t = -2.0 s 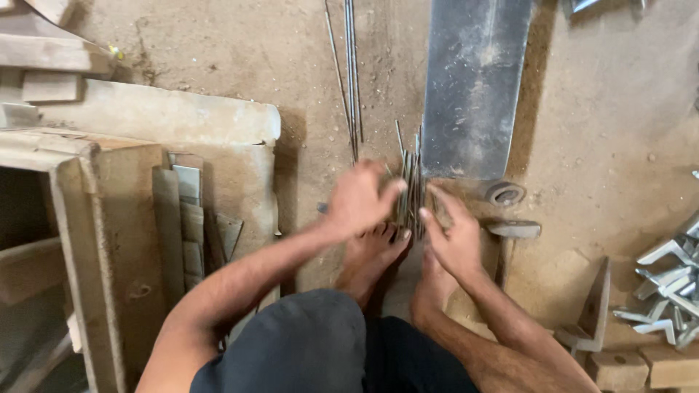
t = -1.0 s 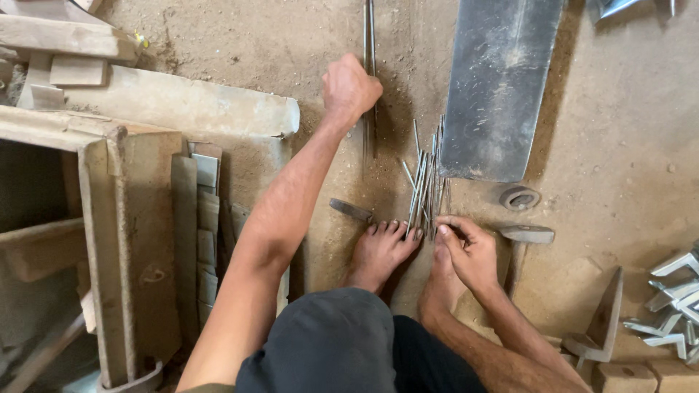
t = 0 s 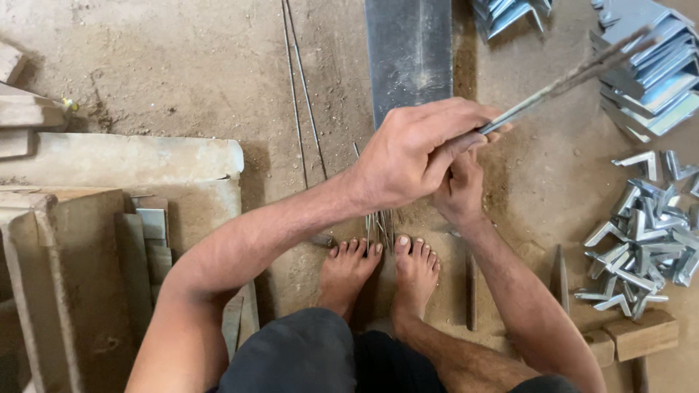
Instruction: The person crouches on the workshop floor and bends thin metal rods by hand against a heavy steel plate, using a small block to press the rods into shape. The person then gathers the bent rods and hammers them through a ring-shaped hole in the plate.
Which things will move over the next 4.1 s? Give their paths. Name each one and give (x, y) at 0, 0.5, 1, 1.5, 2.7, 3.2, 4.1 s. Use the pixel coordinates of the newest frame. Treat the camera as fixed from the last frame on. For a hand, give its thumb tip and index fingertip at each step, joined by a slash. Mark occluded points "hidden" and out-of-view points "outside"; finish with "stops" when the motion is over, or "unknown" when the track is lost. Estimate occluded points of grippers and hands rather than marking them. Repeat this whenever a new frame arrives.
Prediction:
first pair of long thin metal rods: (508, 116) (428, 77) (424, 72) stops
short steel chisel: (321, 239) (321, 239) (321, 239) (333, 217) (435, 25) (442, 42) (432, 35)
small wooden-handled hammer: (472, 278) (472, 278) (472, 278) (472, 278) (472, 223) (531, 222) (518, 203)
left hand: (471, 140)/(494, 116) (433, 71)/(429, 73) (384, 154)/(361, 152) (341, 216)/(345, 210) (447, 45)/(451, 36) (449, 58)/(452, 45) (445, 50)/(448, 35)
right hand: (429, 162)/(434, 150) (419, 202)/(421, 163) (419, 192)/(420, 158) (417, 188)/(420, 155) (453, 225)/(474, 203) (530, 253)/(525, 246) (502, 258)/(508, 263)

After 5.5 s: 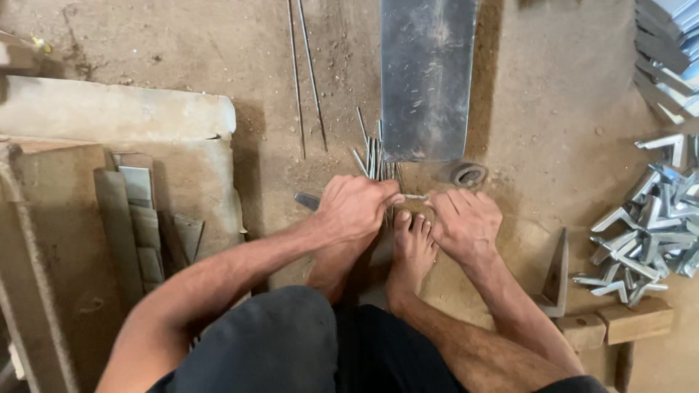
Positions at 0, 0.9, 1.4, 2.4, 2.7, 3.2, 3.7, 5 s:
first pair of long thin metal rods: (413, 196) (383, 187) hidden hidden hidden hidden hidden hidden
second pair of long thin metal rods: (306, 63) (306, 63) (306, 63) (314, 55) (327, 67) (487, 71) (453, 36) (442, 47)
short steel chisel: (309, 201) (309, 201) (309, 201) (309, 201) (309, 201) (309, 201) (309, 201) outside
left hand: (394, 201)/(386, 201) (377, 187)/(372, 195) (320, 77)/(292, 78) (303, 75)/(297, 67) (327, 79)/(321, 72) (482, 75)/(513, 43) (462, 10)/(469, 13) (437, 4)/outside
right hand: (432, 208)/(433, 201) (408, 200)/(403, 185) (399, 200)/(397, 186) (382, 207)/(377, 198) (390, 205)/(386, 192) (440, 134)/(432, 123) (436, 152)/(449, 123) (426, 160)/(428, 130)

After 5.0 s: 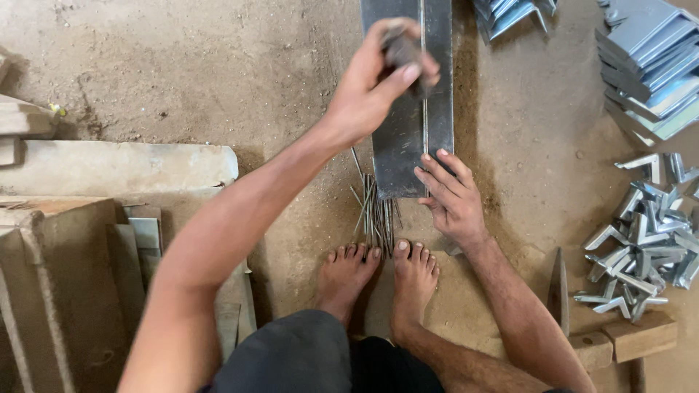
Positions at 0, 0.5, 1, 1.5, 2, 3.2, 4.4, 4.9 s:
second pair of long thin metal rods: (425, 100) (425, 100) (425, 100) (425, 100) (425, 100) (422, 190) (407, 232) (405, 234)
short steel chisel: (404, 57) (434, 42) (437, 57) (437, 70) (432, 64) (292, 221) stops
small wooden-handled hammer: hidden hidden (482, 253) (595, 61) (525, 186) (478, 275) stops
left hand: (415, 70)/(419, 37) (444, 59)/(448, 33) (446, 73)/(448, 50) (447, 81)/(451, 62) (445, 76)/(448, 52) (380, 230)/(388, 205) (388, 236)/(384, 225) (390, 237)/(384, 228)
right hand: (419, 197)/(419, 170) (434, 215)/(441, 188) (487, 273)/(491, 273) (582, 154)/(557, 169) (509, 236)/(513, 248) (442, 216)/(428, 206) (424, 230)/(430, 230) (419, 232)/(429, 234)

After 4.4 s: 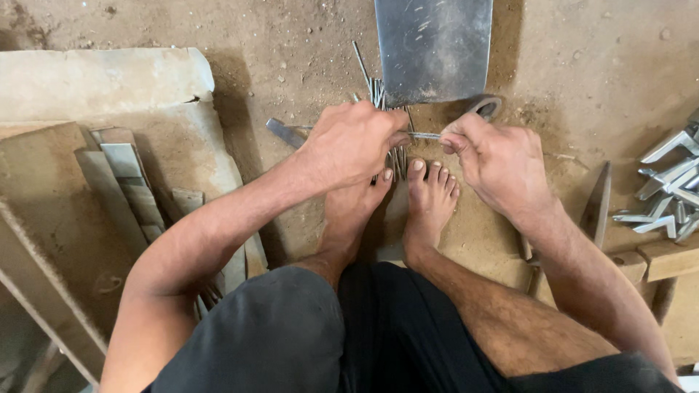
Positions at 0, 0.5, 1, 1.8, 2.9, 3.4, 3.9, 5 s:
second pair of long thin metal rods: (424, 135) (421, 140) (431, 123) (343, 115) hidden hidden hidden hidden
bundle of short metal rods: (388, 136) (388, 136) (388, 136) (388, 136) (367, 100) (368, 104) (362, 102) (320, 107)
left hand: (401, 145)/(396, 132) (402, 147)/(396, 137) (412, 133)/(417, 137) (356, 113)/(366, 115) (368, 111)/(366, 104) (376, 101)/(368, 101) (375, 112)/(359, 97) (358, 100)/(333, 117)
right hand: (446, 136)/(454, 137) (440, 141)/(451, 143) (456, 122)/(453, 122) (418, 156)/(412, 137) (371, 143)/(374, 95) (376, 118)/(377, 88) (359, 128)/(364, 104) (399, 133)/(396, 119)

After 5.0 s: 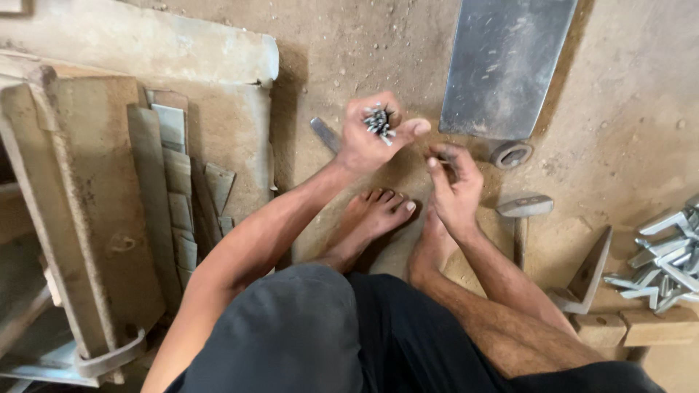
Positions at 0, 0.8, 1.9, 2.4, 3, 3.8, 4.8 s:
thick metal ring: (511, 155) (545, 154) (499, 78) stops
bundle of short metal rods: (378, 122) (387, 121) outside outside outside stops
left hand: (418, 124)/(388, 134) (423, 106)/(392, 130) outside outside outside outside outside
right hand: (436, 161)/(436, 148) (521, 158)/(551, 138) (527, 132)/(579, 108) (523, 170)/(549, 150) (550, 145)/(568, 130) (499, 99)/(527, 56) (497, 109)/(529, 58)

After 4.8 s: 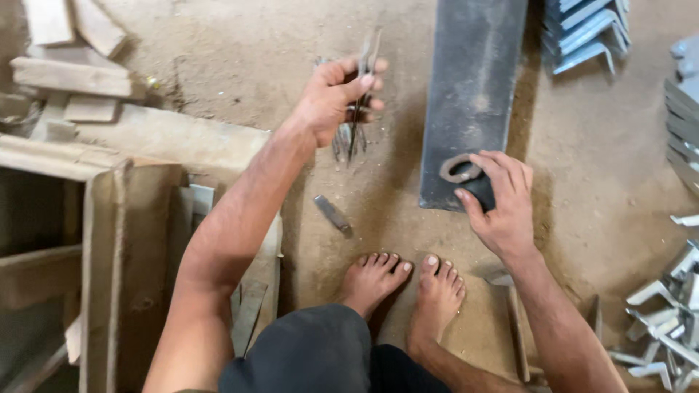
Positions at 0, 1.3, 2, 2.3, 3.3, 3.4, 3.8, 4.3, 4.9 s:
small bunch of a few short metal rods: (363, 87) (449, 158) (448, 115) (422, 105) (447, 129) stops
large cross-peen hammer: hidden hidden hidden (551, 391) outside outside (547, 259) (505, 222) (604, 314)
left hand: (371, 77)/(381, 65) (458, 168)/(466, 158) (457, 122)/(457, 111) (426, 99)/(413, 73) (452, 122)/(442, 98) stops
right hand: (460, 193)/(476, 158) (453, 213)/(447, 218) (489, 208)/(529, 181) (503, 312)/(530, 308) outside outside (528, 307)/(529, 306) (500, 270)/(508, 279) (540, 308)/(530, 292)

